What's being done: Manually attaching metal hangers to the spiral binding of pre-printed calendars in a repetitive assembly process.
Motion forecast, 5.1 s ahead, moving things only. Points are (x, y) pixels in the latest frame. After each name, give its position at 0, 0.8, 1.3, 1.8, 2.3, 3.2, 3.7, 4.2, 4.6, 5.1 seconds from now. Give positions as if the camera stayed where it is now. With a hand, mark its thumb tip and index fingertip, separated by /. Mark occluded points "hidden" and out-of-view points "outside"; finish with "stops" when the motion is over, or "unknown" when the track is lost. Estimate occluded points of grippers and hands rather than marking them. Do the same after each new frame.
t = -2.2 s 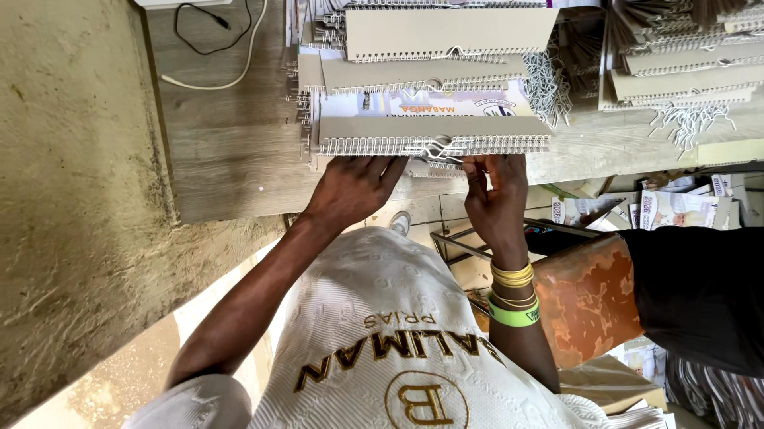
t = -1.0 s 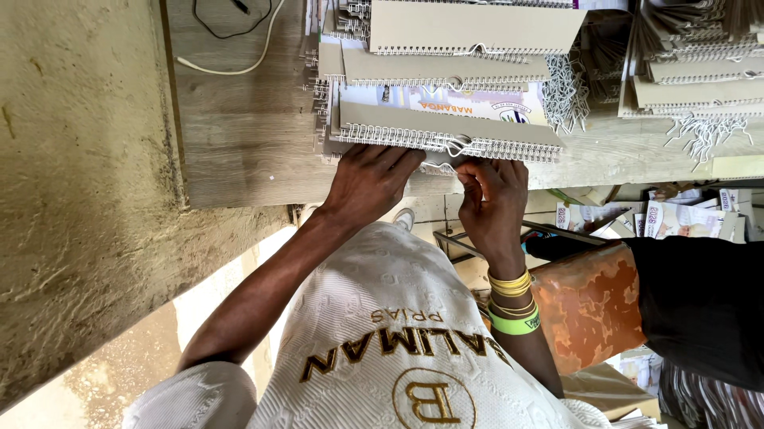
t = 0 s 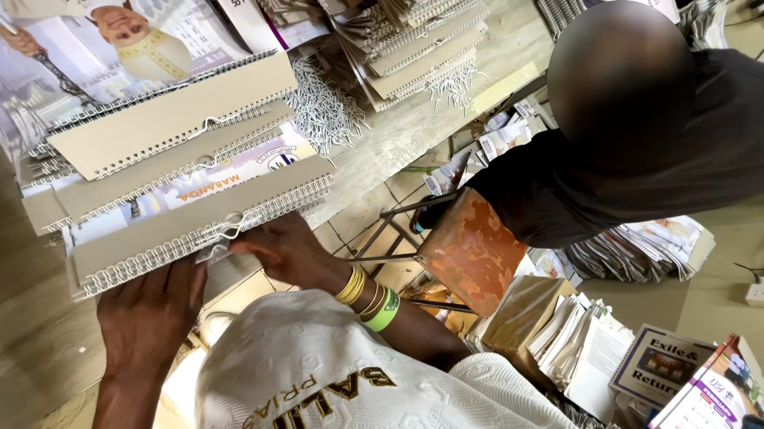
bunch of spiral-bound calendars with orange lettering: (201, 222) (195, 200) (197, 197) (189, 192) (193, 193) (189, 203) (189, 186) (229, 204) (220, 208) (218, 207)
white wire hanger: (217, 250) (220, 238) (218, 234) (213, 229) (216, 230) hidden hidden hidden hidden hidden
white wire hanger: hidden hidden hidden hidden hidden hidden (335, 189) (266, 234) (248, 237) (248, 239)
left hand: (204, 252)/(188, 276) (209, 244)/(210, 251) (190, 244)/(204, 249) (181, 228)/(195, 236) (198, 227)/(206, 235) (212, 256)/(197, 239) (216, 242)/(197, 216) (195, 275)/(192, 273) (188, 268)/(191, 269) (187, 266)/(196, 275)
right hand: (254, 240)/(231, 248) (229, 230)/(226, 228) (225, 228)/(224, 232) (221, 222)/(217, 228) (218, 222)/(221, 229) (327, 175)/(335, 173) (335, 187)/(337, 172) (292, 216)/(291, 225) (262, 218)/(268, 219) (275, 225)/(272, 229)

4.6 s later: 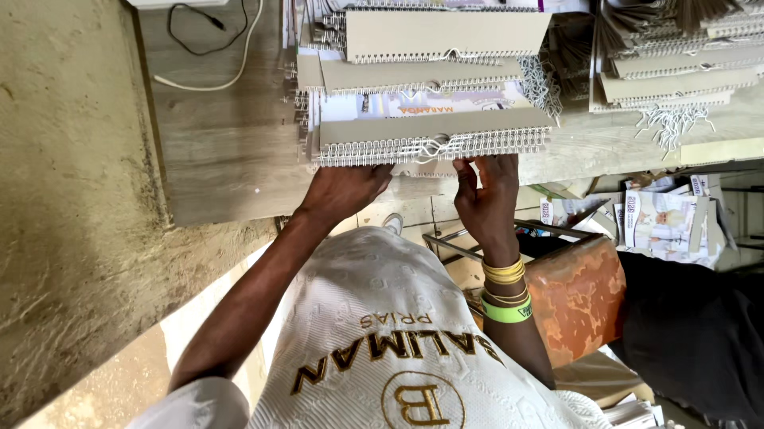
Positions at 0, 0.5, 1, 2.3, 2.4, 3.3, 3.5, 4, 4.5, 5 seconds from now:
bunch of spiral-bound calendars with orange lettering: (432, 133) (430, 131) (429, 131) (433, 119) (437, 118) (439, 111) (439, 111) (440, 117) (423, 118) (423, 110)
white wire hanger: (439, 170) (434, 172) (431, 171) (428, 158) (431, 156) (446, 155) (447, 154) (461, 152) hidden hidden
left hand: (380, 171)/(379, 173) (380, 169)/(382, 180) (393, 164)/(378, 183) (417, 159)/(422, 168) (414, 154)/(425, 162) (429, 140)/(434, 152) (437, 141)/(435, 154) (446, 163)/(457, 158) (402, 144)/(411, 153) (412, 142)/(418, 138)
right hand: (461, 160)/(466, 163) (464, 171)/(461, 174) (461, 172)/(457, 172) (443, 155)/(445, 158) (444, 155)/(445, 156) (451, 145)/(451, 151) (452, 144)/(454, 147) (457, 147)/(458, 151) (510, 164)/(508, 157) (528, 142)/(533, 129)

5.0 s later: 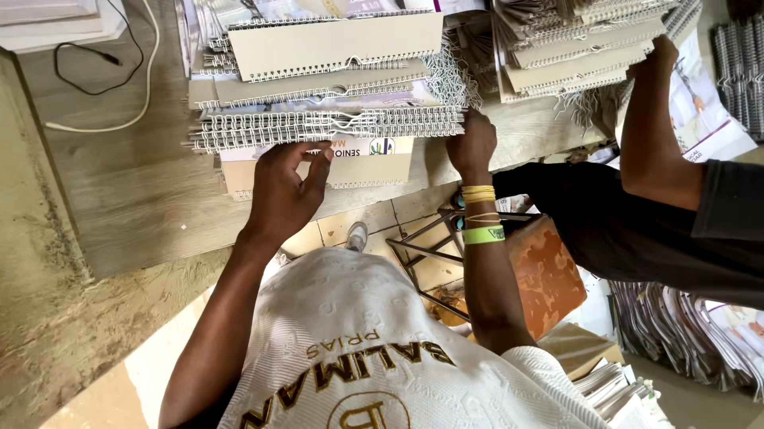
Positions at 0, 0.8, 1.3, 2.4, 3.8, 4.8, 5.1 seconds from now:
bunch of spiral-bound calendars with orange lettering: (328, 120) (342, 148) (344, 146) (338, 139) (335, 141) (346, 125) (347, 127)
white wire hanger: hidden (351, 184) (350, 182) (325, 181) (321, 176) (355, 163) (364, 162)
left hand: (325, 154)/(330, 148) (307, 181)/(310, 159) (295, 186)/(287, 198) (278, 166)/(282, 181) (288, 171)/(289, 183) (331, 159)/(341, 162) (342, 160)/(345, 169)
right hand: (457, 135)/(459, 123) (376, 180)/(371, 169) (377, 179)/(376, 171) (348, 180)/(340, 184) (333, 184)/(327, 184) (355, 159)/(357, 159) (366, 162)/(364, 160)

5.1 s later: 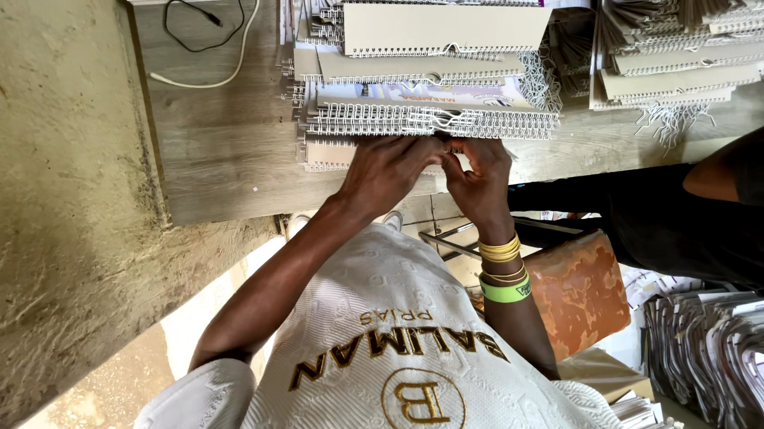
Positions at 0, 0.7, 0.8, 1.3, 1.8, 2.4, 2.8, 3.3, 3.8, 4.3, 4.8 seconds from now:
bunch of spiral-bound calendars with orange lettering: (436, 113) (420, 124) (421, 117) (427, 108) (430, 106) (423, 137) (427, 129) (427, 127) (429, 124) (416, 120) (433, 105)
white wire hanger: hidden hidden hidden hidden (517, 178) (425, 177) (426, 166) (425, 165) (409, 161) (419, 157) (436, 141)
left hand: (431, 145)/(430, 155) (423, 158)/(421, 158) (417, 153)/(414, 148) (426, 142)/(423, 143) (437, 151)/(435, 137) (375, 161)/(376, 172) (389, 154)/(391, 161) (388, 157)/(385, 167) (391, 149)/(385, 162) (424, 168)/(424, 168) (423, 139)/(421, 148)
right hand: (443, 151)/(443, 149) (521, 150)/(537, 127) (522, 136)/(527, 128) (515, 139)/(525, 124) (527, 173)/(523, 175) (449, 176)/(444, 173) (452, 166)/(445, 170) (448, 169)/(441, 170) (424, 166)/(417, 168) (428, 161)/(430, 159) (444, 144)/(444, 141)

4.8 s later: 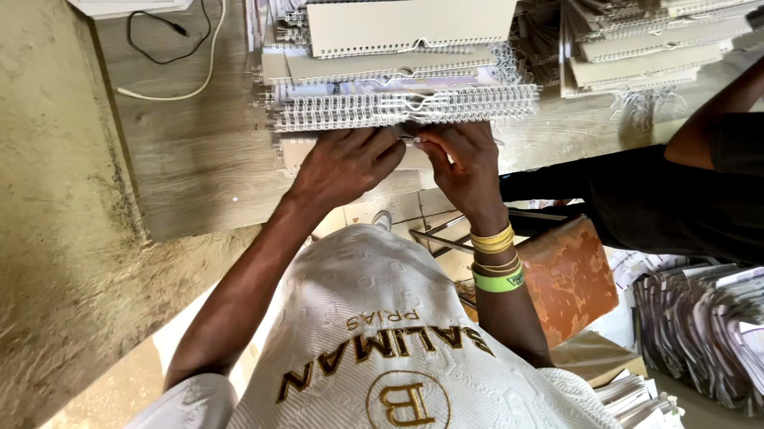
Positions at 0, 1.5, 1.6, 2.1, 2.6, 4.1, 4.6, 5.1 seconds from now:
bunch of spiral-bound calendars with orange lettering: (403, 104) (399, 97) (399, 98) (393, 98) (395, 105) (390, 148) stops
bunch of spiral-bound calendars with portrait covers: (411, 26) (411, 26) (411, 26) (411, 26) (411, 26) (415, 27) (407, 12) (411, 43)
white wire hanger: (409, 139) (415, 141) (416, 140) (424, 146) hidden hidden hidden hidden
left hand: (396, 139)/(395, 148) (394, 132)/(405, 134) (394, 132)/(405, 135) (418, 137)/(408, 151) (410, 143)/(405, 154) outside outside (368, 75)/(389, 0)
right hand: (419, 141)/(418, 139) (418, 137)/(417, 142) (416, 136)/(417, 143) (420, 143)/(418, 145) (425, 145)/(417, 150) (405, 149)/(411, 146) stops

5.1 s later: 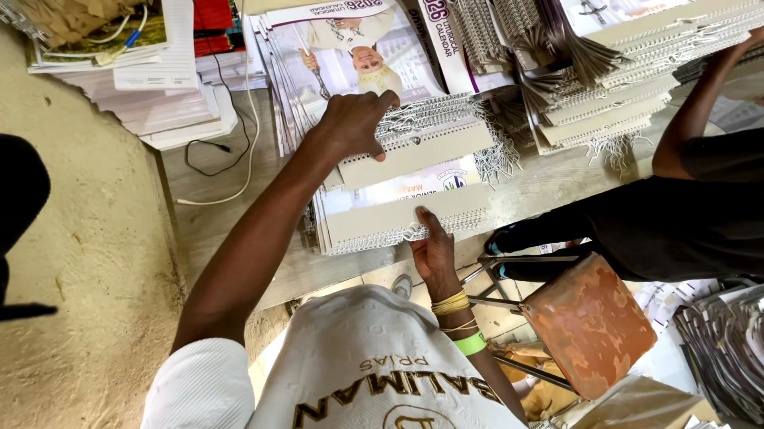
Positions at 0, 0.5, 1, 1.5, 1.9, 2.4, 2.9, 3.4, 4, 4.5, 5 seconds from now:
bunch of spiral-bound calendars with portrait covers: (412, 133) (412, 132) (407, 133) (414, 123) (418, 104) (416, 115) (394, 99) (395, 80) (395, 103) (397, 116) (397, 115)
left hand: (381, 161)/(392, 107) (362, 141)/(402, 93) (322, 152)/(347, 104) (324, 122)/(368, 96) (337, 93)/(376, 92) (362, 147)/(360, 126) (367, 98)/(386, 97) (381, 125)/(387, 95) (387, 133)/(389, 94) (381, 142)/(404, 95) (387, 129)/(401, 133)

